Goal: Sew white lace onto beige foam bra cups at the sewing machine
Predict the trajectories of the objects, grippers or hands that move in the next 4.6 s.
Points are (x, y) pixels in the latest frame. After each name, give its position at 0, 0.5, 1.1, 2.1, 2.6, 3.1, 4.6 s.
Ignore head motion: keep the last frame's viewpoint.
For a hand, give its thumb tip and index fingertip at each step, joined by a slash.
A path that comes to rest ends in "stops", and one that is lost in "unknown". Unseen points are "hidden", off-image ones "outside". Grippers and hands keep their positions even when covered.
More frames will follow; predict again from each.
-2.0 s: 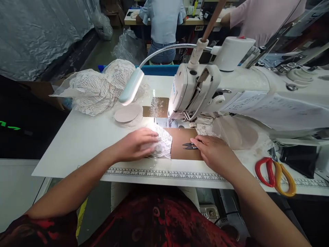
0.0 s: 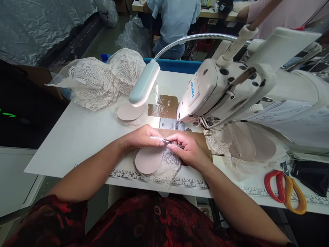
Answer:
beige foam bra cup with white lace: (155, 160) (154, 161) (154, 164) (161, 161) (167, 165) (167, 164) (182, 165)
beige foam bra cup with white lace: (131, 112) (131, 112) (131, 112) (131, 112) (131, 112) (131, 112) (138, 128)
small black thread snips: (174, 143) (168, 142) (167, 142) (177, 139) (178, 143) (180, 137) (178, 162)
left hand: (166, 144)/(162, 147) (166, 146)/(162, 149) (166, 149)/(154, 149) (157, 142)/(163, 137) (166, 153)/(158, 154) (172, 146)/(169, 148) (148, 120)/(145, 117)
right hand: (169, 145)/(165, 142) (168, 144)/(165, 143) (166, 143)/(165, 145) (165, 143)/(168, 140) (169, 142)/(168, 147) (179, 137)/(171, 135) (185, 162)/(182, 166)

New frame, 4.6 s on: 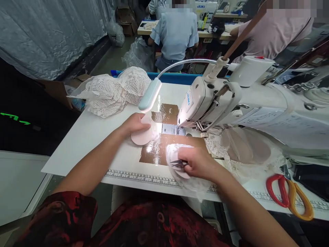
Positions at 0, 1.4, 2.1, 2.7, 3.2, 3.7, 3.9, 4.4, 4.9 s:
beige foam bra cup with white lace: (184, 167) (187, 164) (189, 172) stops
beige foam bra cup with white lace: (143, 132) (154, 160) (155, 160) (155, 161) (155, 162) (155, 161) (155, 161) (148, 151) (157, 158)
small black thread snips: (179, 164) (180, 138) (176, 144) (173, 144) (172, 144) (175, 138) (174, 139) (174, 141) (175, 143)
left hand: (152, 125)/(149, 123) (168, 145)/(166, 147) (169, 145)/(165, 148) (169, 147)/(162, 150) (169, 147)/(163, 150) (169, 146)/(165, 150) (169, 146)/(165, 149) (155, 140)/(157, 135) (167, 145)/(164, 144)
right hand: (186, 164)/(184, 168) (180, 138)/(173, 136) (171, 146)/(168, 143) (170, 145)/(168, 146) (170, 146)/(168, 145) (175, 139)/(174, 141) (171, 144)/(169, 141) (170, 144)/(166, 149) (169, 144)/(167, 144)

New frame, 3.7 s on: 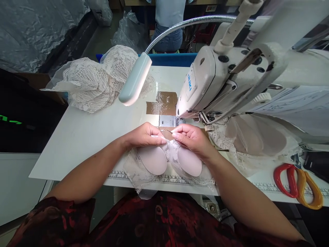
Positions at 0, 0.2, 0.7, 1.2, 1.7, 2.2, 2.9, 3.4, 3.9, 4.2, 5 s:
beige foam bra cup with white lace: (151, 161) (151, 160) (142, 149) (153, 157) (150, 154) (152, 157) (149, 157) (147, 159) (162, 161) (165, 151) (169, 153)
small black thread snips: (173, 132) (172, 133) (172, 136) (173, 138) (168, 136) (166, 136) (203, 138) (203, 149) (181, 139) (192, 147) (182, 140)
left hand: (166, 143)/(162, 146) (167, 142)/(162, 145) (149, 136)/(153, 129) (164, 141)/(160, 139) (163, 137)/(164, 137) (166, 141)/(161, 143) (143, 110)/(156, 127) (145, 124)/(153, 128) (165, 148)/(171, 140) (163, 130)/(166, 123) (175, 146)/(176, 133)
right hand: (173, 134)/(172, 136) (168, 140)/(167, 136) (167, 140)/(164, 145) (166, 140)/(164, 140) (169, 139)/(165, 134) (167, 139)/(165, 137) (191, 147)/(192, 136) (195, 150)/(200, 153) (174, 144)/(179, 146) (185, 150)/(185, 152) (182, 141)/(181, 138)

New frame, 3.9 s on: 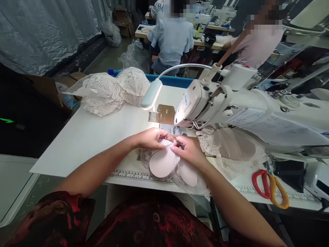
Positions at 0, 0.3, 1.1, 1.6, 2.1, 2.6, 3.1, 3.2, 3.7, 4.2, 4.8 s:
beige foam bra cup with white lace: (161, 161) (164, 154) (168, 156) (168, 152) (166, 150) (165, 150) (164, 147) (164, 146) (163, 137) (163, 133) (163, 128)
small black thread snips: (178, 143) (187, 150) (179, 145) stops
left hand: (165, 149)/(170, 143) (164, 135)/(166, 129) (173, 150)/(173, 139) (170, 146)/(175, 135) (168, 141)/(173, 137) (170, 146)/(175, 137) (166, 143)/(173, 142) (166, 144)/(173, 143) (166, 140)/(171, 139) (171, 143)/(175, 141) (170, 140)/(174, 137)
right hand: (173, 146)/(176, 148) (181, 152)/(181, 155) (179, 146)/(177, 143) (178, 144)/(176, 139) (180, 145)/(175, 140) (180, 145)/(174, 140) (180, 145)/(174, 140) (180, 146)/(174, 140) (181, 145)/(174, 136) (180, 146)/(173, 140) (181, 146)/(174, 140)

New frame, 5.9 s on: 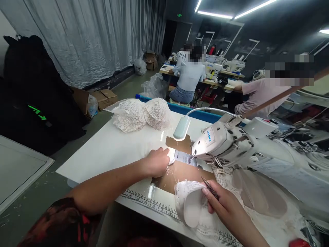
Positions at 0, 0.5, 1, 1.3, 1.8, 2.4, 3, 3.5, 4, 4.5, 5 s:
beige foam bra cup with white lace: (193, 204) (148, 154) (159, 102) (158, 106) stops
beige foam bra cup with white lace: (163, 155) (134, 174) (131, 106) (132, 112) (130, 108) stops
small black thread snips: (211, 189) (157, 145) (160, 115) (164, 129) (229, 205) (291, 221) (226, 206) (179, 196) (167, 191) (225, 204) (235, 207)
beige foam cup with loose lace: hidden hidden hidden hidden hidden (254, 196) (190, 224) (149, 189) (143, 202) (120, 149) (120, 149)
beige foam cup with loose lace: hidden hidden hidden hidden hidden hidden hidden hidden (161, 173) (157, 176) (188, 244)
left hand: (165, 165)/(164, 167) (127, 164)/(124, 166) (126, 102)/(133, 98) (133, 117)/(136, 102) unknown
right hand: (202, 187)/(203, 195) (152, 146)/(146, 140) (159, 114)/(156, 103) (163, 130)/(158, 120) (226, 201)/(221, 195) (283, 216)/(278, 214) (285, 229)/(266, 209) (181, 204)/(170, 191) (169, 196)/(160, 190) (218, 203)/(215, 192) outside/(187, 238)

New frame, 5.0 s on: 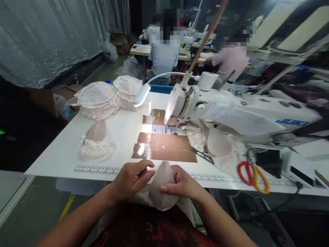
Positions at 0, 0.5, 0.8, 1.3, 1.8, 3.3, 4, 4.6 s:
beige foam cup with loose lace: (162, 187) (158, 187) (155, 187) (164, 159) (159, 173) (151, 165) (148, 166) (150, 168)
left hand: (150, 172)/(151, 170) (149, 187)/(157, 165) (150, 180)/(156, 179) (148, 164)/(144, 175) (154, 174)/(161, 156) (142, 163)/(144, 145) (151, 155)/(147, 158) (153, 152)/(151, 156)

